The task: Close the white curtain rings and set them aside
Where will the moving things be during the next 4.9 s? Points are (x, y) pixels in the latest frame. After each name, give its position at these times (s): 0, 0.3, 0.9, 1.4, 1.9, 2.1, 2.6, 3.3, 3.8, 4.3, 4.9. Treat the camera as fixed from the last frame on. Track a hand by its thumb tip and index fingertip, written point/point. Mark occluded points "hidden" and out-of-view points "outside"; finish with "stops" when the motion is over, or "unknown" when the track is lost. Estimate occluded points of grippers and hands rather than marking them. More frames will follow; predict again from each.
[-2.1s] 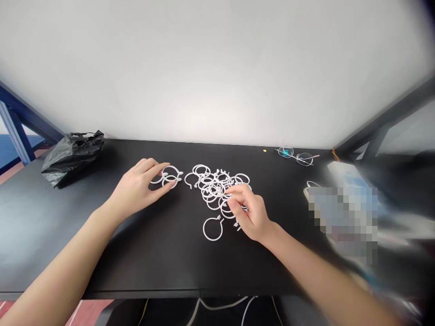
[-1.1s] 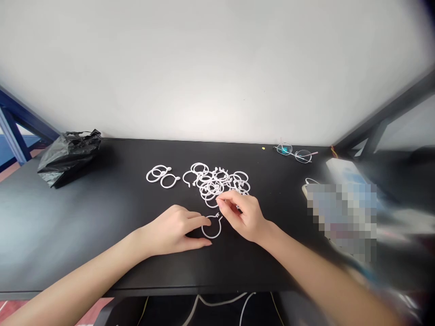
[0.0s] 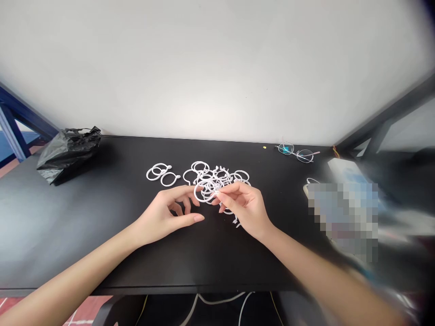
white curtain ring: (205, 192) (200, 196) (200, 200) (201, 202) (200, 200) (200, 201) (199, 203) (152, 178) (152, 180) (148, 181) (146, 182)
white curtain ring: (190, 177) (190, 177) (190, 177) (190, 177) (190, 177) (190, 177) (190, 177) (190, 177) (189, 176) (184, 179) (195, 193)
left hand: (200, 215)/(204, 192) (199, 208)/(203, 187) (199, 211)/(203, 193) (200, 212)/(205, 196) (200, 211)/(203, 193) (200, 211)/(202, 192) (199, 214)/(203, 196) (158, 179)/(147, 178) (187, 193)/(194, 183) (185, 189)/(187, 187) (198, 202)/(201, 203)
right hand: (218, 197)/(219, 197) (215, 202)/(215, 201) (219, 203)/(218, 211) (217, 208)/(219, 214) (217, 208)/(212, 203) (217, 205)/(212, 204) (217, 206)/(212, 209) (221, 206)/(215, 199) (221, 204)/(216, 204) (223, 204)/(216, 205) (212, 212)/(206, 191)

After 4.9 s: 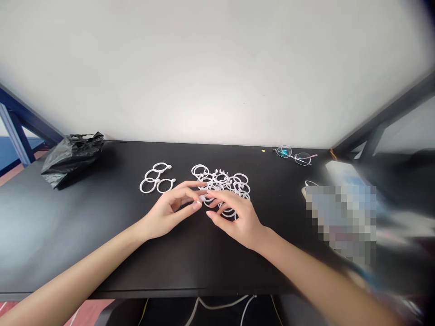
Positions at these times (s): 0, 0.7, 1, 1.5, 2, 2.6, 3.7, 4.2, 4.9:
white curtain ring: (195, 197) (197, 212) (198, 207) (196, 207) (195, 209) (196, 209) (152, 177) stops
left hand: (197, 205)/(201, 206) (203, 218)/(203, 199) (203, 221)/(208, 196) (202, 220)/(204, 200) (200, 223)/(202, 199) (201, 224)/(204, 203) (161, 180)/(156, 173) (197, 204)/(208, 185) (195, 199)/(201, 183)
right hand: (211, 214)/(206, 194) (211, 214)/(203, 217) (215, 209)/(209, 214) (213, 209)/(207, 207) (216, 214)/(206, 210) (214, 215)/(209, 215) (221, 206)/(214, 201) (222, 203)/(214, 200) (226, 200)/(217, 200)

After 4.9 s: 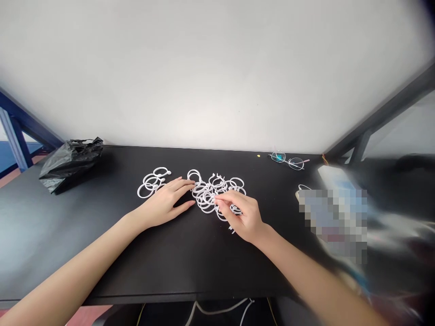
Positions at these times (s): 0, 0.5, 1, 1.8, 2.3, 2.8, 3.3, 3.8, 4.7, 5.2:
white curtain ring: (194, 176) (193, 175) (202, 210) (200, 210) (198, 211) (198, 216) (198, 215) (163, 176) stops
left hand: (193, 203)/(198, 187) (189, 200)/(199, 182) (197, 218)/(207, 215) (199, 220)/(202, 219) (203, 224)/(205, 197) (199, 227)/(206, 210) (201, 226)/(208, 211) (170, 183)/(167, 178) (190, 192)/(201, 180) (195, 185)/(197, 184)
right hand: (223, 203)/(214, 203) (221, 203)/(214, 203) (209, 217)/(206, 209) (208, 218)/(203, 217) (212, 214)/(207, 213) (211, 217)/(216, 227) (211, 217)/(219, 227) (233, 198)/(230, 201) (226, 205)/(220, 201) (222, 205)/(219, 197)

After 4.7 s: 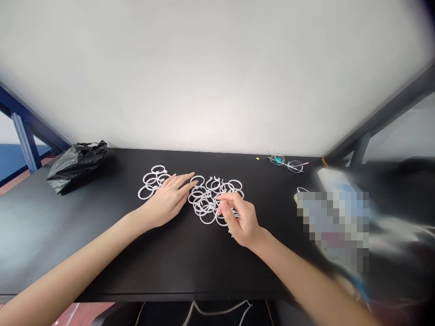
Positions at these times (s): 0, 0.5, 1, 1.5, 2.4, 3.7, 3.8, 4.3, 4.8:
white curtain ring: (197, 182) (192, 179) (200, 203) (198, 208) (190, 197) (164, 183) stops
white curtain ring: (196, 197) (196, 197) hidden hidden hidden (190, 198) (191, 198) (199, 197) (196, 206)
left hand: (188, 193)/(199, 183) (193, 187)/(196, 186) (207, 212)/(207, 200) (209, 217)/(208, 202) (200, 204)/(198, 191) (194, 195)/(194, 198) (193, 194)/(194, 197) (196, 194)/(185, 210) (204, 207)/(208, 196)
right hand: (222, 206)/(216, 203) (218, 206)/(215, 199) (214, 208)/(208, 206) (214, 209)/(219, 219) (215, 209)/(217, 216) (213, 210)/(212, 213) (213, 209)/(213, 213) (208, 215)/(204, 203) (209, 213)/(204, 209)

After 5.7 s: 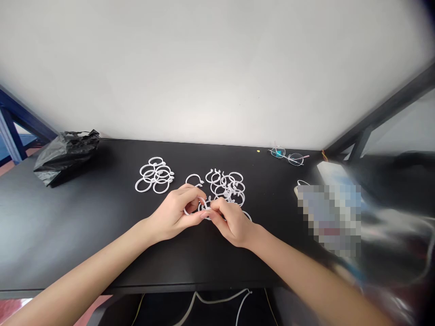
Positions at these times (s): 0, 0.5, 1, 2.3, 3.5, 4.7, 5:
white curtain ring: (195, 207) (159, 174) hidden (161, 174) (161, 174) hidden hidden
white curtain ring: (193, 180) (193, 180) (193, 180) (205, 196) (197, 209) (163, 172) (163, 172)
left hand: (211, 211)/(205, 205) (172, 179)/(165, 170) (189, 188)/(193, 183) (210, 197)/(212, 197) (209, 204)/(207, 209) (198, 210)/(196, 197) (198, 220)/(199, 201)
right hand: (209, 212)/(216, 220) (223, 198)/(221, 196) (222, 198)/(218, 195) (216, 197)/(220, 203) (211, 209)/(223, 223) (226, 196)/(224, 206) (226, 196)/(223, 206)

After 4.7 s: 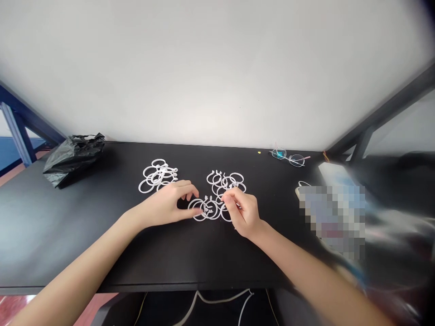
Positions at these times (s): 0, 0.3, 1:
white curtain ring: (196, 208) (195, 208) (193, 183)
left hand: (200, 210)/(198, 198) (200, 220)/(201, 201) (200, 191)/(199, 173)

